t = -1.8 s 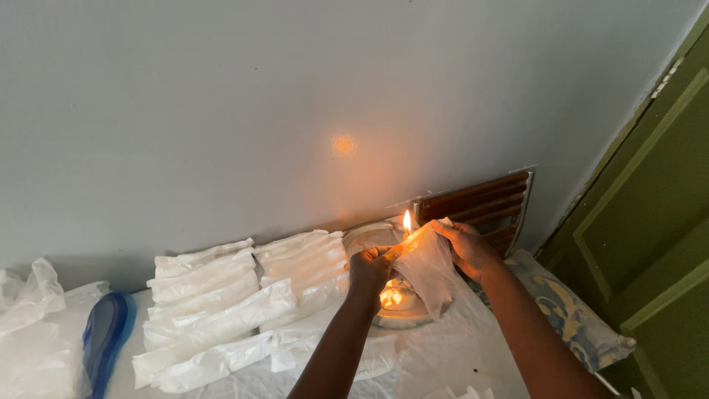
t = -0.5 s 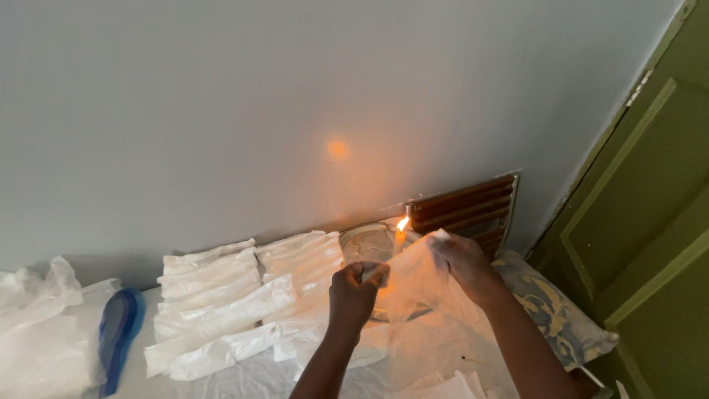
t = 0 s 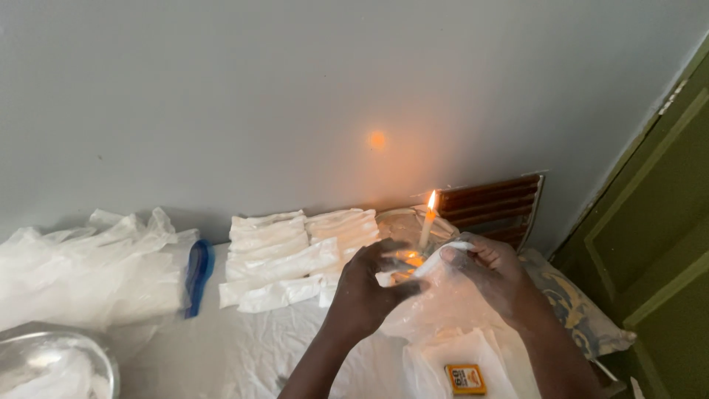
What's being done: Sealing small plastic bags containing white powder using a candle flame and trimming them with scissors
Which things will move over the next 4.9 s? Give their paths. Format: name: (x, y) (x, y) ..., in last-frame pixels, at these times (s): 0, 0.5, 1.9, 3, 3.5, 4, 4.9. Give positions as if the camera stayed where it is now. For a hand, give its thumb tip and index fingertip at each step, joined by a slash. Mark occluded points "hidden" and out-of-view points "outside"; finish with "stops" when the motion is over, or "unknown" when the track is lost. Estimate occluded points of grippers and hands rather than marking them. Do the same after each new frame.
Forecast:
clear plastic bag: (438, 297) (449, 325) (444, 244) (443, 298) outside outside outside
left hand: (432, 286)/(405, 248) (433, 298)/(430, 297) (430, 225)/(427, 233) (446, 277)/(436, 270) outside outside outside
right hand: (445, 252)/(443, 266) (445, 289)/(437, 281) (446, 200)/(448, 212) (448, 244)/(453, 263) (300, 379)/(295, 361) outside outside

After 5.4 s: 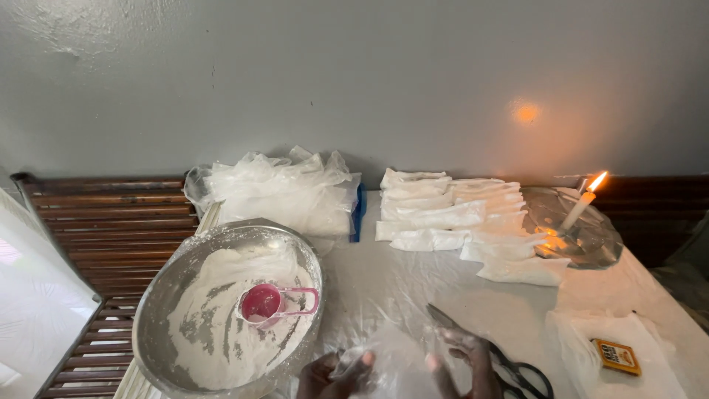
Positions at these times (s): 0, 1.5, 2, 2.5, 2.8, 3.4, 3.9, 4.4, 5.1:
clear plastic bag: (393, 364) (448, 351) (464, 363) (415, 336) (399, 333) (426, 349) (460, 341) (462, 332) (479, 347)
left hand: (372, 356)/(349, 385) (400, 312)/(418, 318) (432, 341)/(431, 328) (370, 315)/(374, 313) (354, 318)/(319, 345) (374, 329)/(374, 335) (406, 309)/(411, 318) (403, 302)/(412, 316) (420, 316)/(421, 333)

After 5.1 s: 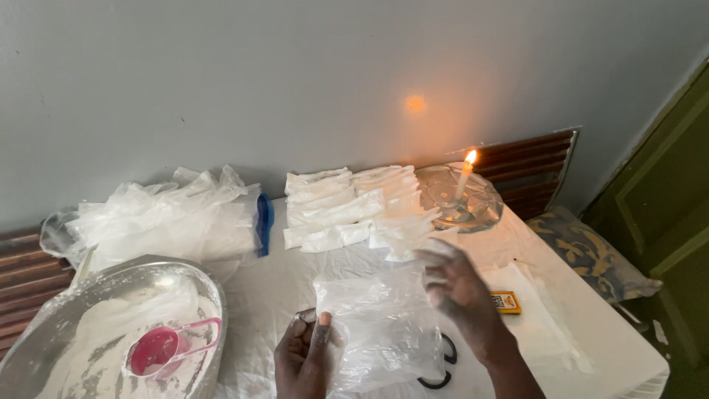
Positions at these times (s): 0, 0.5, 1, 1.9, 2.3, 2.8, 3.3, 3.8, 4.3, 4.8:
clear plastic bag: (379, 330) (415, 316) (438, 324) (499, 270) (655, 259) (526, 309) (549, 312) (535, 306) (510, 302) (514, 309)
yellow matchbox: (505, 301) (505, 301) (505, 301) (509, 304) (510, 305) (467, 259) (511, 267) (520, 297) (522, 308) hidden
left hand: (326, 315)/(332, 330) (365, 304)/(372, 305) (381, 306)/(384, 318) (441, 267)/(442, 280) (511, 324)/(507, 290) (476, 273)/(462, 249) (517, 288)/(511, 257) (512, 313)/(519, 290) (515, 330)/(520, 300) (381, 278)/(367, 260)
right hand: (429, 292)/(430, 245) (456, 291)/(447, 265) (523, 259)/(517, 256) (528, 266)/(537, 280) (658, 266)/(666, 248) (512, 313)/(514, 282) (570, 306)/(592, 294) (560, 321)/(573, 347) (515, 334)/(545, 300) (473, 292)/(486, 266)

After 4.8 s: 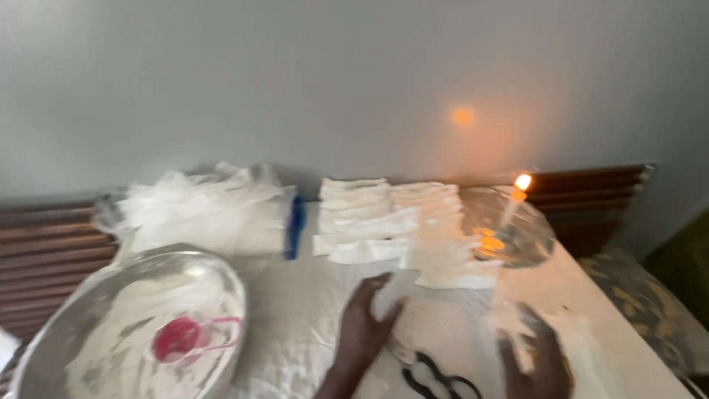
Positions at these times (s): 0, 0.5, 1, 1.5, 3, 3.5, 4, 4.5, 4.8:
clear plastic bag: hidden (258, 196) (292, 219) (342, 339) (370, 372) (329, 376) (339, 396) (351, 377) (379, 344)
left hand: (403, 302)/(390, 279) (295, 267)/(325, 265) (279, 266)/(307, 251) (300, 276)/(329, 265) (284, 366)/(301, 368) (285, 360)/(298, 340) (260, 362)/(262, 370) (321, 361)/(310, 362) (251, 363)/(279, 370)
right hand: (504, 335)/(522, 308) (268, 185)/(285, 181) (313, 257)/(322, 264) unknown

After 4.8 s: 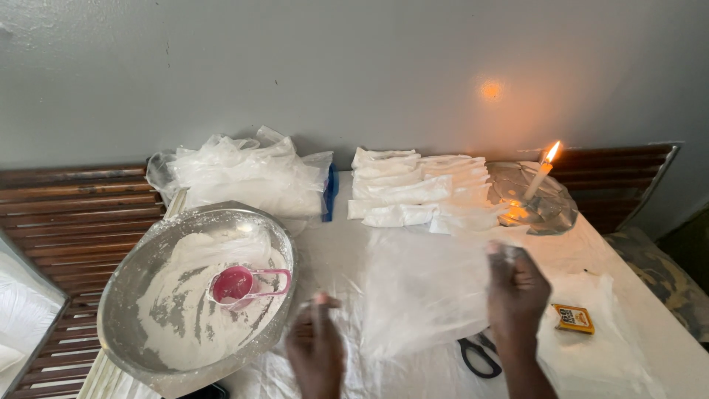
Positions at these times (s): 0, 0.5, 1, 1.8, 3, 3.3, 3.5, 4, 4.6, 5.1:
clear plastic bag: (427, 290) (420, 321) (424, 339) (389, 333) (391, 324) (394, 325) (396, 328) (399, 330) stops
left hand: (319, 302)/(341, 309) (345, 278)/(363, 293) (415, 310)/(382, 320) (352, 295)/(346, 309) (345, 282)/(349, 285) (346, 283)/(353, 288) (358, 288)/(356, 288) (360, 292)/(356, 290) (345, 292)/(354, 294) (353, 294)/(351, 280)
right hand: (492, 251)/(483, 252) (467, 256)/(466, 269) (423, 273)/(441, 266) (422, 299)/(430, 311) (439, 287)/(427, 286) (446, 277)/(429, 288) (435, 287)/(434, 291) (435, 284)/(445, 290) (443, 284)/(439, 287) (435, 288)/(429, 279)

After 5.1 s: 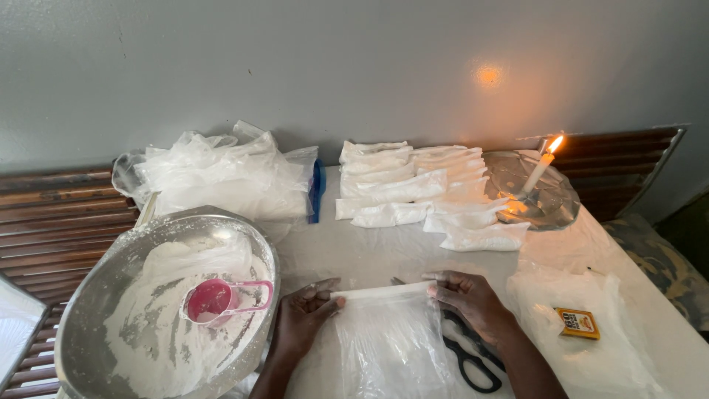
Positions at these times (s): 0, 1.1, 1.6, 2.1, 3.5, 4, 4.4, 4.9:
right hand: (431, 291)/(424, 280) (429, 292)/(425, 283) (431, 281)/(429, 289) (430, 276)/(430, 288) (426, 288)/(422, 285) (431, 291)/(427, 288) (431, 285)/(427, 289) (424, 282)/(419, 283)

